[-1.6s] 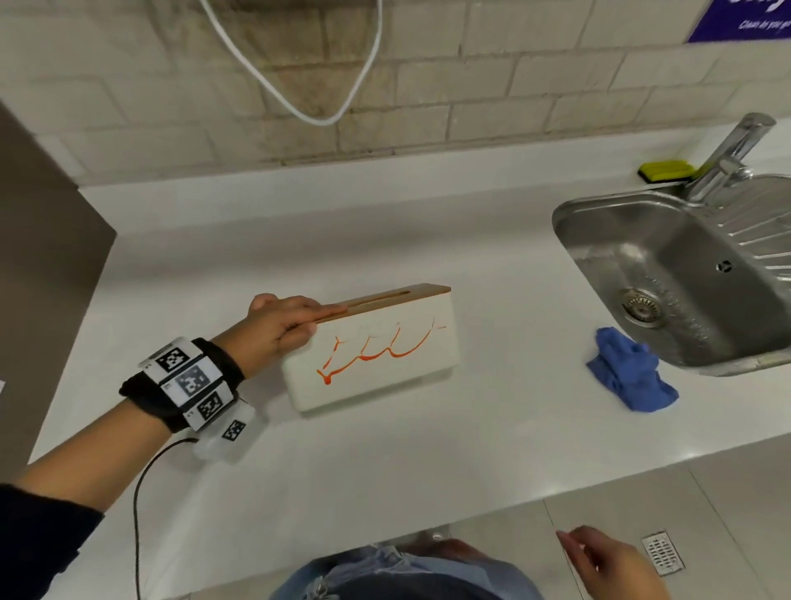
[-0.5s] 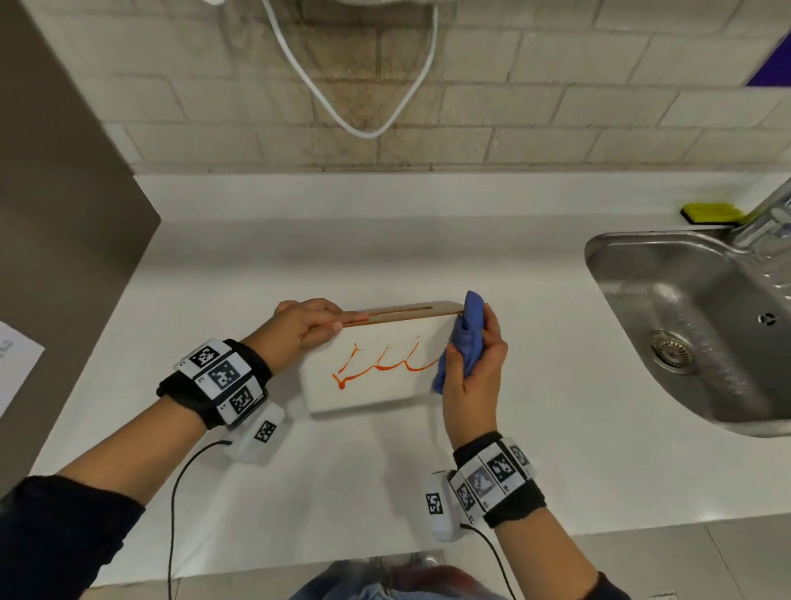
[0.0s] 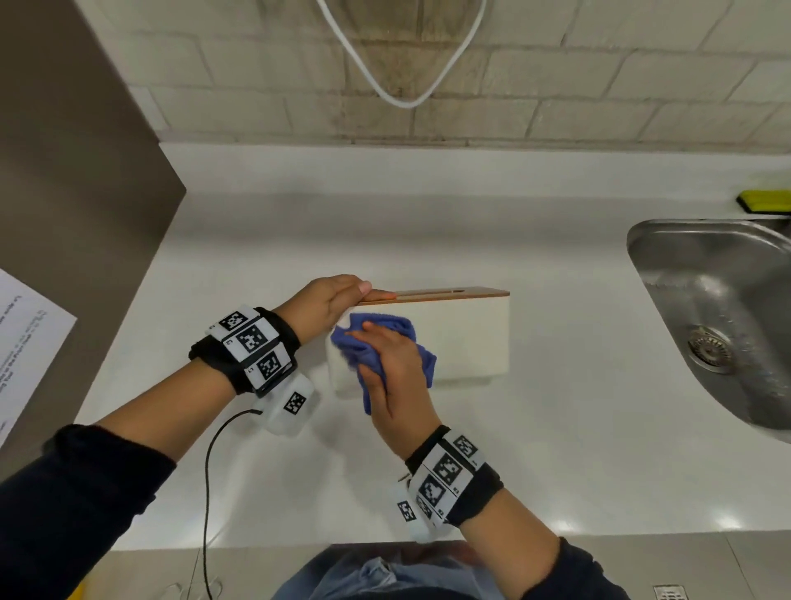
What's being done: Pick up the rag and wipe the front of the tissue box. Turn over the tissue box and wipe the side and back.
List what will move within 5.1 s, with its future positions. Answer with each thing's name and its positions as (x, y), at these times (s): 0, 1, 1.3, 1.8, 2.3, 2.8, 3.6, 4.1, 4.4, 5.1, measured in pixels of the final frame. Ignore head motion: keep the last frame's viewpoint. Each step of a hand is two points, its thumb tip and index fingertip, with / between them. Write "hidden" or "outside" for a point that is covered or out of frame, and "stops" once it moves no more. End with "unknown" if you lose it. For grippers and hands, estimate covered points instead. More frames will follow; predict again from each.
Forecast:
white tissue box with wooden lid: (426, 334) (425, 368) (417, 366) (400, 349) (367, 321) (326, 345) (354, 333) (347, 323) (337, 317) (351, 330)
blue rag: (381, 353) (573, 390) (567, 414) (567, 422) (442, 308) (344, 291) (410, 278) (417, 303) (320, 312) (436, 292)
left hand: (364, 288)/(367, 308) (393, 372)/(403, 319) (377, 405)/(384, 362) (497, 407)/(481, 342) (326, 288)/(358, 264) (292, 279)/(327, 266) (300, 282)/(341, 265) (295, 276)/(337, 259) (293, 271)/(333, 256) (297, 278)/(342, 267)
right hand: (363, 352)/(347, 328) (603, 356)/(575, 365) (604, 387)/(571, 381) (585, 369)/(573, 371) (425, 330)/(419, 289) (333, 329)/(320, 285) (386, 260)/(412, 281) (404, 279)/(425, 304) (296, 325)/(320, 327) (417, 261)/(434, 273)

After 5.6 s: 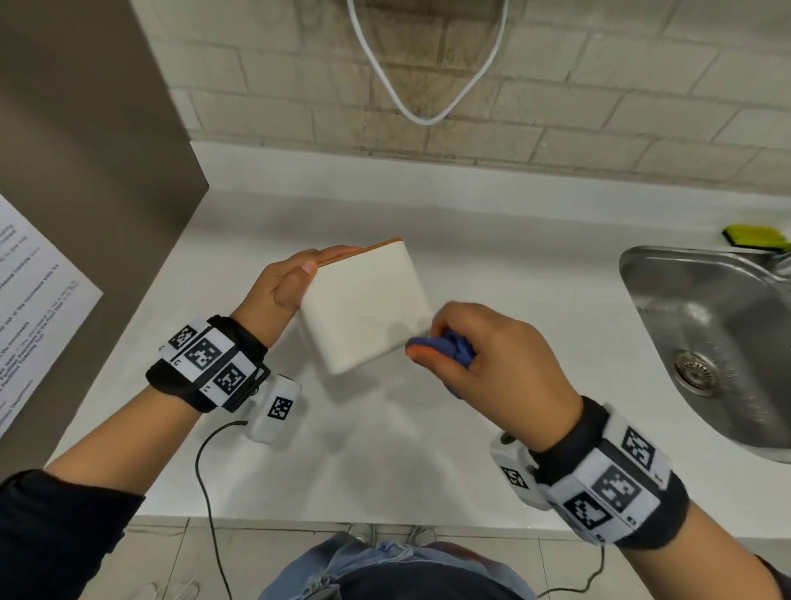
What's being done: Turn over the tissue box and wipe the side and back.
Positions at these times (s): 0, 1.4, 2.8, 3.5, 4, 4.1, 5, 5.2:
white tissue box with wooden lid: (366, 306) (373, 333) (341, 322) (346, 331) (345, 339) (345, 336) (340, 371) (344, 371)
blue rag: (445, 348) (496, 367) (300, 349) (334, 364) (359, 428) (343, 375) (400, 315) (425, 340)
left hand: (321, 259)/(358, 251) (358, 382)/(388, 333) (267, 332)/(296, 303) (288, 347)/(312, 315) (281, 339)/(307, 310) (281, 340)/(307, 311) (284, 363)/(310, 338) (279, 366)/(309, 342)
right hand: (411, 347)/(442, 349) (488, 369)/(495, 363) (316, 384)/(285, 356) (343, 378)/(322, 360) (365, 425)/(356, 423) (344, 375)/(337, 369) (403, 340)/(394, 338) (425, 361)/(419, 359)

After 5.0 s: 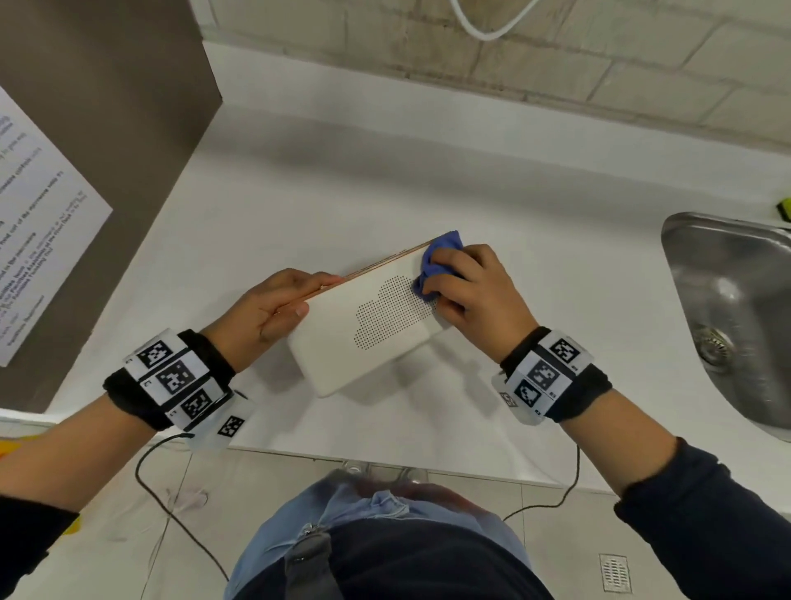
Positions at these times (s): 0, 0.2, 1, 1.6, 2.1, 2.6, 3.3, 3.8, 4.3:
white tissue box with wooden lid: (371, 315) (376, 316) (380, 311) (376, 284) (372, 285) (382, 288) stops
blue rag: (438, 262) (461, 291) (453, 287) (472, 318) (430, 274) (469, 309) (501, 315) (538, 349) (486, 375)
left hand: (313, 301)/(340, 277) (308, 304)/(341, 281) (319, 300)/(352, 283) (319, 281)/(347, 262) (312, 266)/(343, 250) (322, 273)/(351, 252) (316, 264)/(348, 247) stops
right hand: (438, 289)/(428, 286) (459, 313)/(451, 310) (447, 300)/(437, 287) (475, 316)/(469, 305) (425, 272)/(417, 273) (466, 301)/(462, 295) (504, 294)/(485, 292) (571, 296)/(561, 285) (497, 342)/(495, 322)

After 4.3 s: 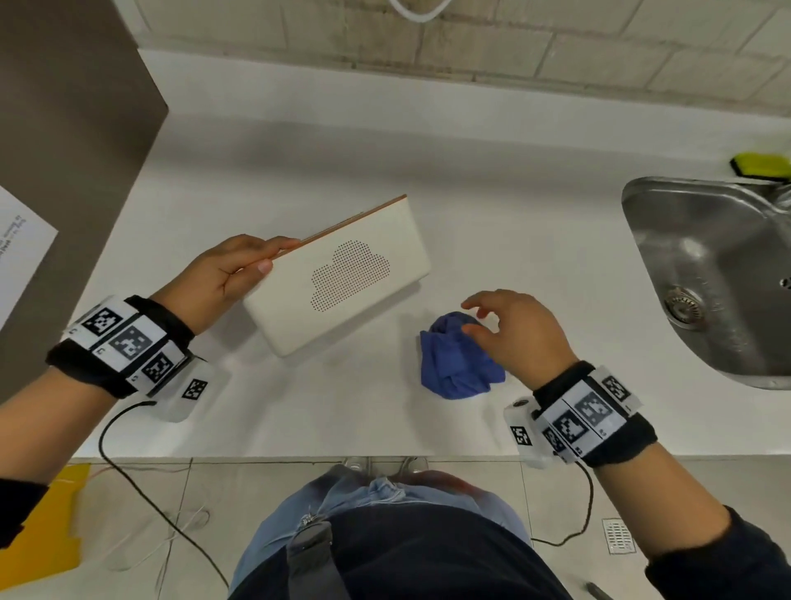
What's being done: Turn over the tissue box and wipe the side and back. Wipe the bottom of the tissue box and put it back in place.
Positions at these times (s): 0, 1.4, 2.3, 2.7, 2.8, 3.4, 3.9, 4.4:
white tissue box with wooden lid: (339, 276) (340, 267) (340, 248) (287, 249) (277, 253) (293, 240) (274, 224) (289, 241)
blue rag: (457, 356) (466, 283) (413, 224) (284, 227) (276, 215) (310, 284) (316, 198) (400, 318)
left hand: (269, 264)/(298, 244) (291, 293)/(306, 253) (321, 236)/(340, 187) (251, 200)/(283, 212) (250, 196)/(283, 204) (242, 197)/(284, 180) (232, 177)/(268, 159) (296, 251)/(313, 201)
right hand: (465, 323)/(461, 303) (483, 284)/(464, 251) (441, 240)/(404, 217) (265, 271)/(270, 206) (274, 248)/(269, 183) (323, 304)/(311, 291) (321, 220)/(311, 178) (399, 327)/(394, 329)

